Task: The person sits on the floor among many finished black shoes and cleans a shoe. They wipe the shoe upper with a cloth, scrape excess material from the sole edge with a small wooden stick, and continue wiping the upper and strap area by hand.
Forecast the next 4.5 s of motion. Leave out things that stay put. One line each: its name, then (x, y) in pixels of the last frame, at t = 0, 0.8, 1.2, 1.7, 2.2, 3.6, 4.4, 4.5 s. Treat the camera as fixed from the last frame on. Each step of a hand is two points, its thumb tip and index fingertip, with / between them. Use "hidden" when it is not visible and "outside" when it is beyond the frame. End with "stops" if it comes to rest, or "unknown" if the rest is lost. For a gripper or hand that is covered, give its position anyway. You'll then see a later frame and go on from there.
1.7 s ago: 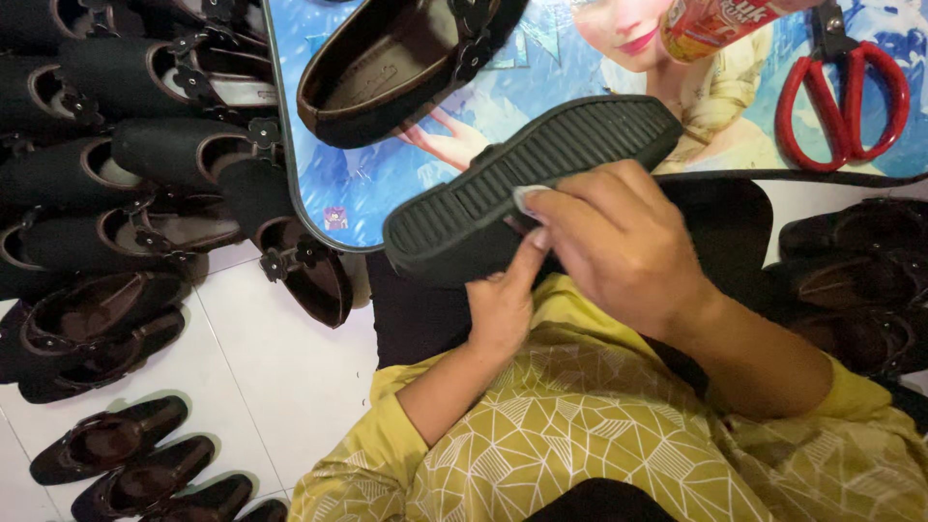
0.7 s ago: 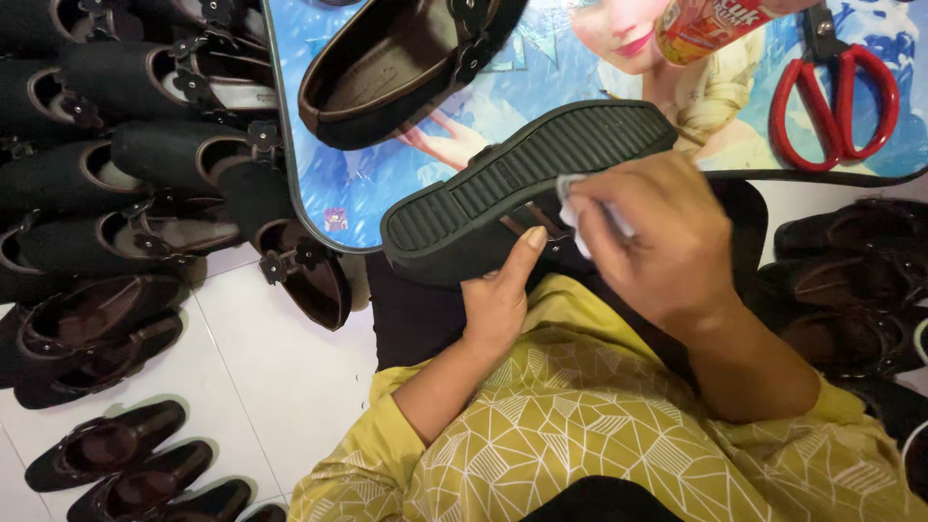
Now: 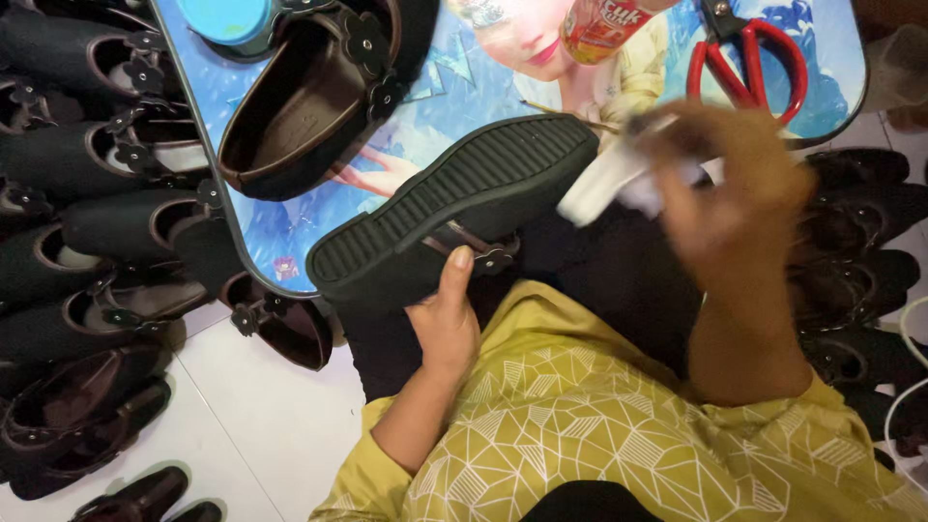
black shoe with ribbed sole: (450, 210) (451, 226) (456, 232) stops
white-grey cloth: (616, 177) (693, 81) stops
small wooden stick: (558, 115) (601, 172) (486, 255) (492, 264) (496, 262) (494, 266) stops
left hand: (462, 258)/(454, 239) (463, 270)/(446, 249) (474, 278)/(460, 252) stops
right hand: (638, 152)/(642, 134) (618, 187)/(622, 178) (519, 263)/(515, 254) (525, 270)/(520, 257) stops

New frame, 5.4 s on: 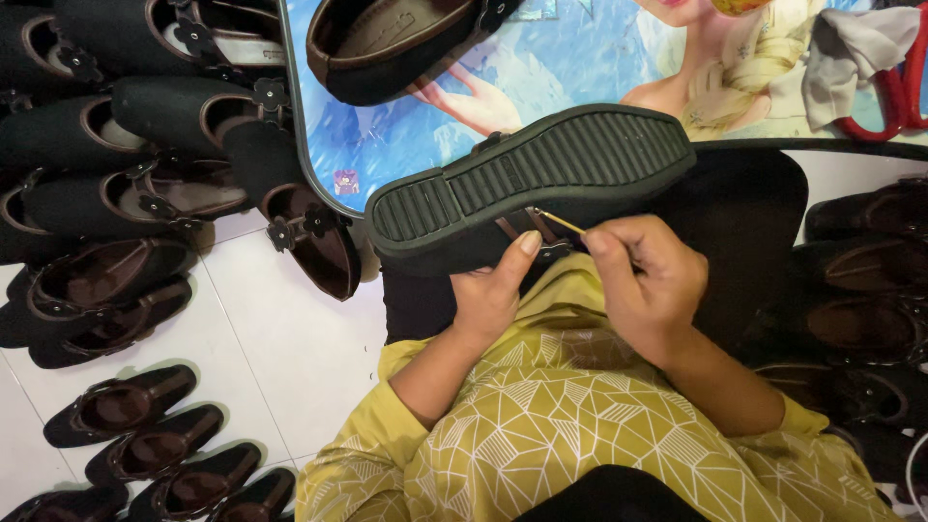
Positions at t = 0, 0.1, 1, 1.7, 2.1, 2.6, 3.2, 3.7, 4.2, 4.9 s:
black shoe with ribbed sole: (525, 186) (525, 186) (524, 187) (486, 196) (491, 184) (496, 187) (496, 190) (513, 181) (526, 179) (529, 180)
white-grey cloth: (851, 58) (851, 58) (851, 58) (857, 48) outside outside outside outside (898, 32) (712, 159)
small wooden stick: (567, 225) (570, 228) (604, 203) (710, 150) stops
plastic bottle with red label: (740, 6) (740, 6) (740, 6) (740, 6) (740, 6) (740, 6) outside outside outside outside
left hand: (531, 240)/(523, 216) (531, 239)/(523, 216) (527, 239)/(515, 214) (494, 239)/(475, 204) (495, 231)/(478, 201) (504, 227)/(486, 196) (498, 235)/(481, 201) (508, 238)/(503, 223) (529, 231)/(517, 206) (531, 229)/(523, 207)
right hand: (597, 233)/(597, 238) (595, 238)/(603, 236) (633, 216)/(646, 207) (823, 46)/(843, 24) outside outside outside unknown

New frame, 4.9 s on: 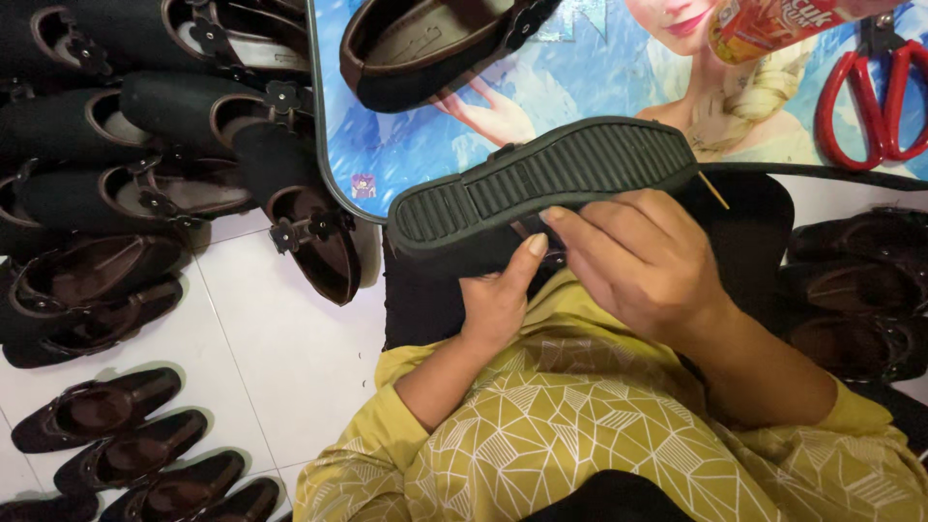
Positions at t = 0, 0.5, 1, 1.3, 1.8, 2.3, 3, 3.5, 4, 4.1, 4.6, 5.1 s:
white-grey cloth: (737, 187) (673, 221) (775, 157) stops
small wooden stick: (710, 188) (735, 163) (756, 141) (768, 129) (890, 116) (574, 227) stops
left hand: (537, 243)/(530, 221) (535, 247)/(527, 227) (519, 246)/(502, 216) (522, 245)/(510, 222) (530, 244)/(517, 220) (532, 244)/(524, 222) stops
right hand: (575, 244)/(558, 213) (738, 182)/(727, 157) (696, 186)/(701, 169) (781, 155)/(784, 141) (820, 138)/(831, 104) (605, 243)/(601, 228) (597, 240)/(595, 226) (598, 239)/(591, 229) (596, 243)/(594, 231) (597, 241)/(593, 230) (603, 239)/(591, 235) (595, 247)/(596, 236)

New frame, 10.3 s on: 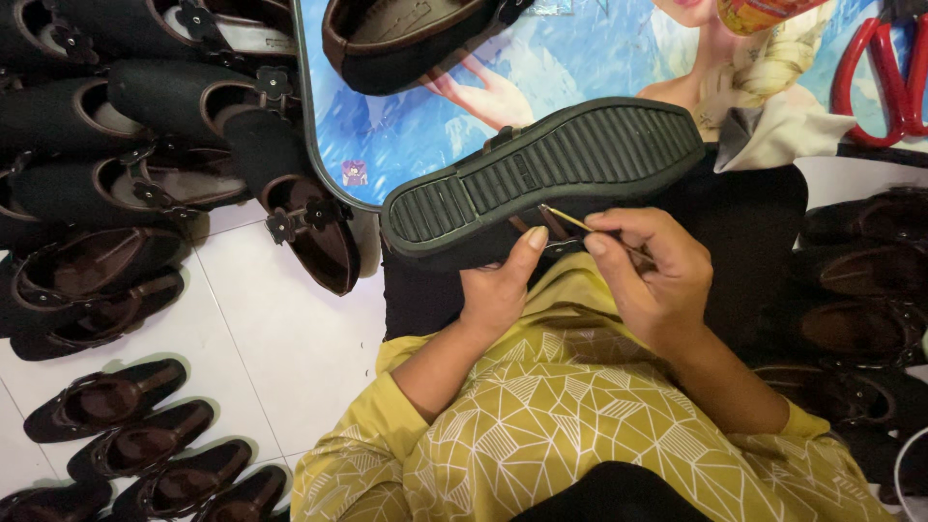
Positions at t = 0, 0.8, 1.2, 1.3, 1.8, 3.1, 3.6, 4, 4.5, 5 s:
black shoe with ribbed sole: (538, 181) (538, 182) (538, 183) (538, 183) (538, 183) (542, 194) (562, 199) (488, 179) stops
small wooden stick: (576, 222) (577, 223) (579, 222) (583, 222) (573, 225) (608, 184) (623, 206) (576, 236) (564, 240) (568, 238)
left hand: (538, 236)/(533, 215) (540, 236)/(533, 218) (541, 238)/(535, 220) (542, 237)/(535, 221) (541, 237)/(532, 233) (425, 288)/(417, 277) (537, 259)/(535, 224) (480, 239)/(509, 213) (487, 244)/(511, 222) (488, 245)/(515, 223)
right hand: (599, 238)/(602, 225) (613, 226)/(595, 229) (621, 223)/(598, 232) (627, 220)/(604, 231) (602, 242)/(600, 226) (634, 199)/(627, 202) (644, 222)/(635, 218) (595, 251)/(602, 239) (576, 252)/(580, 242) (593, 247)/(584, 239)

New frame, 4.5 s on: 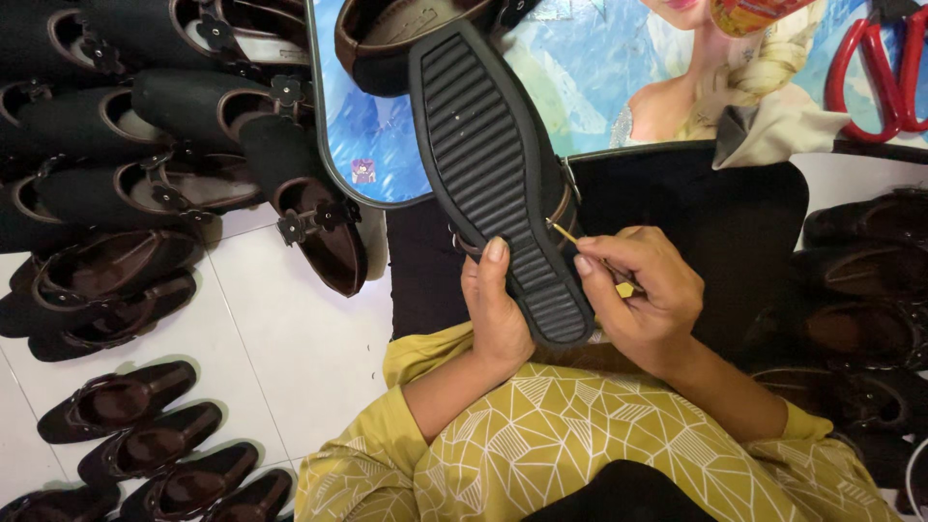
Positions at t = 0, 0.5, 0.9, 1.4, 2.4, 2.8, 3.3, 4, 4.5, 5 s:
small wooden stick: (573, 239) (576, 239) (577, 249) (569, 242) (569, 241) (574, 238) (569, 241) (567, 238) (574, 245) (594, 229)
right hand: (584, 252)/(589, 241) (602, 248)/(593, 240) (587, 264)/(595, 249) (602, 252)/(587, 248) (599, 250)/(583, 249) (596, 255)/(594, 242) (598, 250)/(580, 256) (596, 249)/(582, 250) (602, 244)/(581, 260) (622, 241)/(606, 244)

